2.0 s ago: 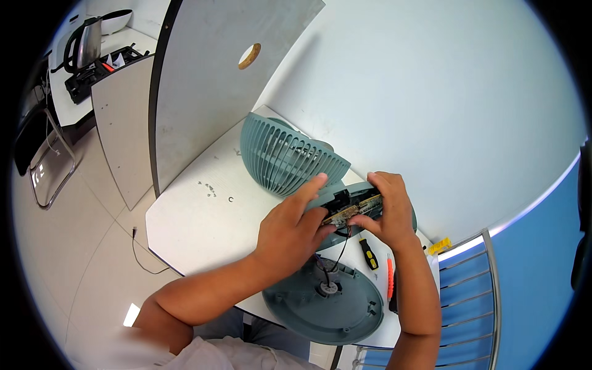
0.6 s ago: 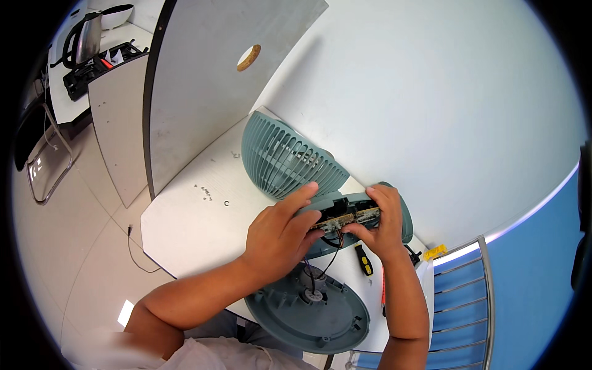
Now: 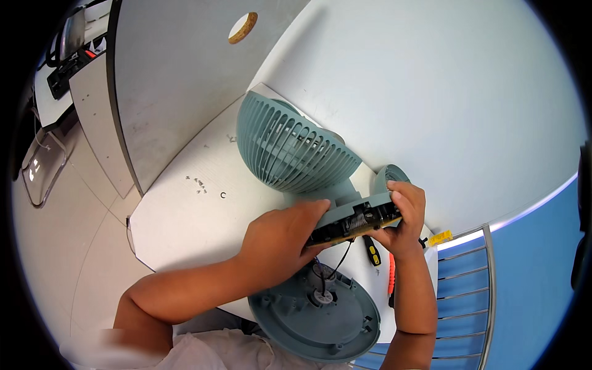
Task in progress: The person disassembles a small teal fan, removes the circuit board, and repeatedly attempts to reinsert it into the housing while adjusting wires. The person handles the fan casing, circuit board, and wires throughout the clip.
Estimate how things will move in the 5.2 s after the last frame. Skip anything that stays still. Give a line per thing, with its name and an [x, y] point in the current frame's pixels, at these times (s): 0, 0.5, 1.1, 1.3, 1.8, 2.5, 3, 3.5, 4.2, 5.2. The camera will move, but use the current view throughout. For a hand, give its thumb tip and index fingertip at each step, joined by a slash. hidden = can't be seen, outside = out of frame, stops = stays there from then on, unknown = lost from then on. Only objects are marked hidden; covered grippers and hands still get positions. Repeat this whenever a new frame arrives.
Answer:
teal fan body: [319, 178] [306, 196] [311, 201] [316, 204] [320, 207] [313, 197] [306, 187] [309, 189] [309, 190] [304, 192]
green and yellow circuit board: [353, 231] [353, 260] [344, 253] [345, 241] [344, 246] [344, 243] [323, 248] [341, 237] [334, 241] [330, 246]
small black plastic piece: hidden hidden hidden hidden hidden [406, 247] [397, 229] [382, 204] [359, 218] [362, 216]
left hand: [321, 246]/[326, 203] [318, 270]/[326, 231] [315, 262]/[320, 225] [304, 249]/[313, 217] [304, 260]/[310, 225] [309, 259]/[313, 223] stops
right hand: [355, 229]/[391, 192] [372, 222]/[391, 215] [350, 235]/[381, 201] [363, 243]/[402, 218] [322, 255]/[311, 246] [404, 253]/[408, 244] [361, 235]/[365, 234] [386, 214]/[371, 196] [368, 223]/[369, 213] [358, 227]/[358, 227]

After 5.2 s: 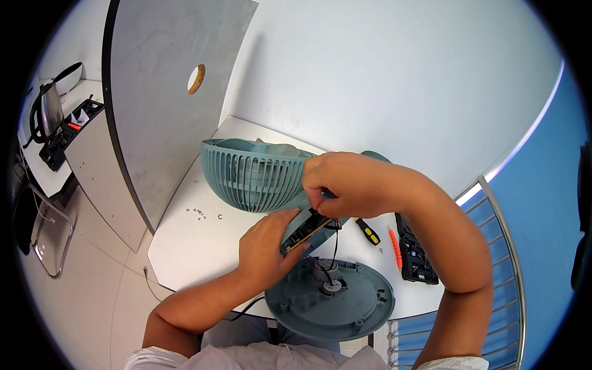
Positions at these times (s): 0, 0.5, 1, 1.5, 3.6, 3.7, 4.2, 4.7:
teal fan body: [280, 192] [282, 189] [282, 190] [287, 192] [292, 203] [297, 204] [292, 201] [292, 196]
green and yellow circuit board: [314, 230] [316, 226] [317, 228] [325, 218] [325, 203] [321, 205] [293, 210] [311, 223]
small black plastic piece: [327, 195] [354, 205] [383, 216] [412, 227] [409, 253] [379, 262] [357, 255] [357, 255]
left hand: [302, 244]/[294, 212] [304, 243]/[294, 210] [303, 245]/[296, 211] [300, 242]/[292, 211] [303, 229]/[291, 207] [299, 230]/[287, 209] [279, 241]/[258, 219] [293, 251]/[272, 225]
right hand: [327, 205]/[327, 205] [319, 204]/[321, 202] [324, 207]/[321, 202] [389, 231]/[387, 220] [407, 248]/[405, 250] [377, 256]/[377, 259] [360, 207]/[379, 165] [331, 218]/[331, 185]

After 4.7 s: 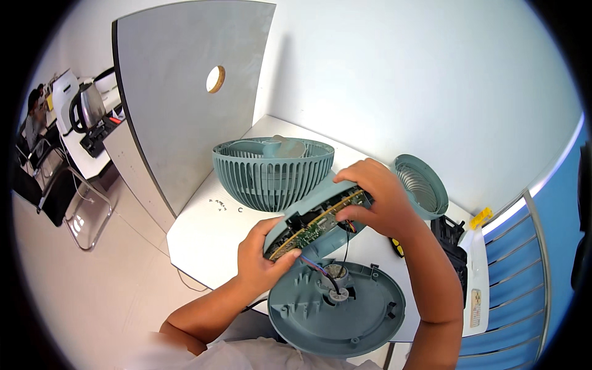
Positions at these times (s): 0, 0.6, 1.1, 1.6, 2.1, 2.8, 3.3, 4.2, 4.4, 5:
teal fan body: [298, 194] [298, 190] [294, 196] [295, 197] [297, 197] [299, 200] [298, 201] [304, 199] [313, 205] [319, 203]
green and yellow circuit board: [315, 225] [331, 251] [329, 257] [329, 257] [329, 257] [330, 267] [332, 265] [326, 244] [329, 243] [334, 245]
left hand: [297, 252]/[278, 222] [302, 264]/[289, 230] [303, 262]/[287, 228] [304, 261]/[288, 228] [302, 260]/[289, 230] [298, 257]/[291, 230] [301, 263]/[289, 229] [310, 272]/[277, 212] [288, 282]/[276, 207] [313, 215]/[302, 187]
right hand: [333, 221]/[337, 185] [356, 230]/[354, 234] [359, 231]/[364, 233] [360, 232]/[366, 233] [366, 229]/[362, 225] [369, 247]/[371, 246] [365, 246]/[366, 235] [360, 222]/[356, 218] [361, 221]/[359, 217] [360, 222]/[361, 220]

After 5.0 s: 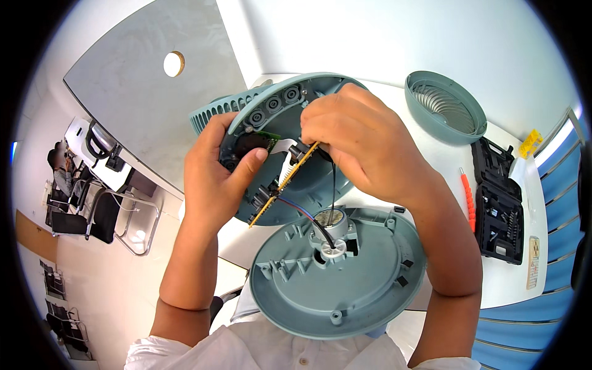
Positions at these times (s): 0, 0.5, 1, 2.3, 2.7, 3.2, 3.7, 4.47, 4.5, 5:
green and yellow circuit board: [286, 180] [284, 180] [291, 183] [290, 185] [297, 193] [297, 195] [303, 193] [310, 195] [310, 195] [310, 189]
left hand: [266, 150]/[247, 121] [264, 150]/[243, 124] [269, 167]/[243, 108] [261, 155]/[239, 132] [257, 157]/[234, 133] [255, 156]/[233, 137] [254, 153]/[229, 132] [261, 155]/[239, 128] [262, 155]/[239, 128] [265, 156]/[240, 121]
right hand: [329, 145]/[309, 138] [323, 148]/[304, 142] [332, 148]/[317, 140] [328, 155]/[316, 148] [337, 167]/[324, 160] [336, 168]/[323, 164] [342, 167]/[325, 160] [366, 162]/[351, 166] [367, 162]/[352, 165] [367, 159]/[346, 163]

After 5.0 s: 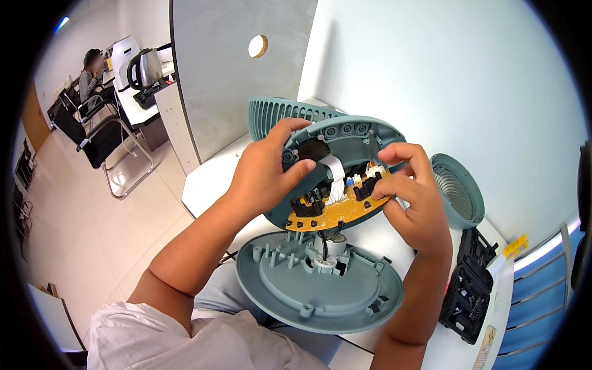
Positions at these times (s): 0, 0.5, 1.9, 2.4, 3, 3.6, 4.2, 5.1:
teal fan body: [322, 155] [313, 144] [283, 135] [294, 138] [312, 141] [319, 156] [316, 149] [308, 144]
green and yellow circuit board: [339, 205] [339, 200] [328, 174] [323, 169] [326, 161] [305, 155] [291, 166] [296, 180]
left hand: [310, 164]/[304, 125] [313, 172]/[309, 135] [291, 214]/[285, 134] [306, 192]/[301, 141] [298, 186]/[298, 132] [278, 179]/[259, 130] [270, 194]/[252, 158] [275, 204]/[252, 169]
right hand: [391, 200]/[377, 196] [386, 195]/[380, 189] [365, 150]/[361, 128] [365, 155]/[358, 130] [348, 176]/[362, 116] [332, 173]/[362, 106] [327, 173]/[331, 113] [331, 182]/[350, 122]

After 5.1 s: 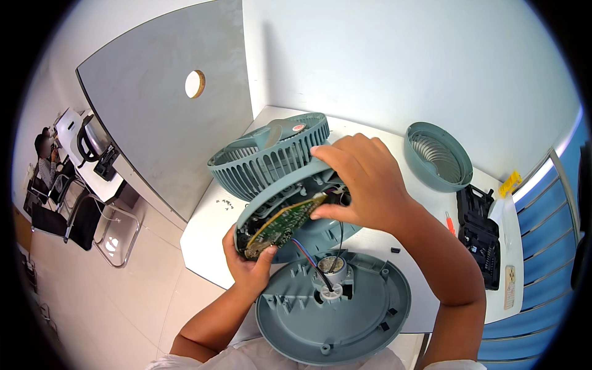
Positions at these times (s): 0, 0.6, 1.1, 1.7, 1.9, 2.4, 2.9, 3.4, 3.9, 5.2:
teal fan body: [282, 183] [285, 181] [282, 189] [284, 182] [282, 181] [281, 178] [283, 176] [286, 181] [287, 187] [311, 189]
green and yellow circuit board: [284, 225] [299, 227] [291, 216] [305, 213] [305, 207] [306, 206] [308, 206] [297, 200] [291, 199] [263, 193]
left hand: [273, 247]/[237, 221] [286, 250]/[253, 223] [279, 237]/[255, 210] [287, 232]/[269, 211] [284, 225]/[266, 199] [294, 226]/[266, 186] [292, 224]/[265, 187] [286, 215]/[261, 188] [281, 210]/[256, 188] [257, 207]/[230, 184]
right hand: [319, 218]/[319, 156] [301, 227]/[330, 162] [300, 211]/[333, 152] [319, 205]/[354, 152] [320, 203]/[358, 150] [320, 202]/[360, 148] [322, 203]/[362, 151] [323, 197]/[338, 149] [312, 192]/[337, 141] [407, 242]/[401, 236]

